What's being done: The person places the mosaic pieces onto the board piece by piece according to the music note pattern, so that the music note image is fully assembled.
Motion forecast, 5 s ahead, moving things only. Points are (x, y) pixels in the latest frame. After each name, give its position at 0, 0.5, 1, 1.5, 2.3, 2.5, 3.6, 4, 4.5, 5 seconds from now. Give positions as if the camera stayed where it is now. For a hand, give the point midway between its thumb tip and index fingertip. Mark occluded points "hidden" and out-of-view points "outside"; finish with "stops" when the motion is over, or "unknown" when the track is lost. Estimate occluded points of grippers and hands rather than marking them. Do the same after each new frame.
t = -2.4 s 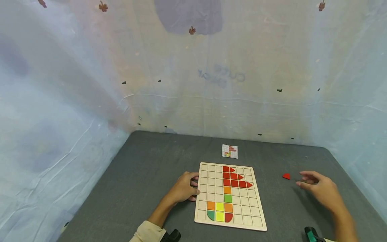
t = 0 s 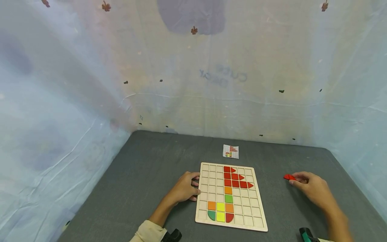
red quarter-circle mosaic piece: (291, 177) (275, 175) (260, 176) (248, 181) (234, 188) (230, 189) (220, 196) stops
right hand: (290, 180) (271, 178) (257, 180) (245, 184) (230, 191) (227, 192) (217, 200) (217, 201) (217, 198) (225, 184)

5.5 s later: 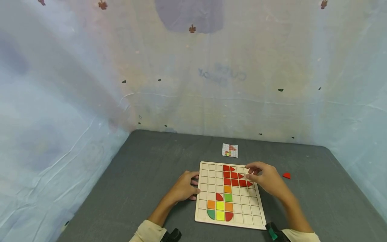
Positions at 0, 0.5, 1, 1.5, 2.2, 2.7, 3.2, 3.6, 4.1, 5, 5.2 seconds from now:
red quarter-circle mosaic piece: (287, 175) (287, 175) (287, 175) (287, 175) (285, 179) (285, 180) (283, 178) (280, 177) (269, 174) (243, 175) (237, 176)
right hand: (244, 173) (263, 172) (276, 174) (281, 175) (284, 181) (284, 182) (282, 182) (278, 179) (267, 176) (241, 177) (236, 178)

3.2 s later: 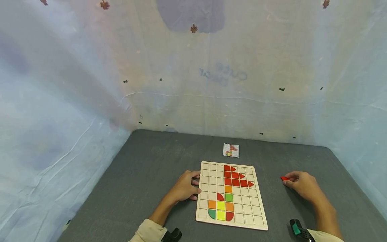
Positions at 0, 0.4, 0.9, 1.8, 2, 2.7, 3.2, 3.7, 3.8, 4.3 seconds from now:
red quarter-circle mosaic piece: (285, 178) (281, 177) (270, 174) (244, 175) (238, 176) (225, 184) (216, 191) (213, 195) (213, 195) hidden
right hand: (284, 182) (279, 180) (269, 176) (242, 176) (237, 178) (223, 185) (215, 191) (210, 196) (210, 196) unknown

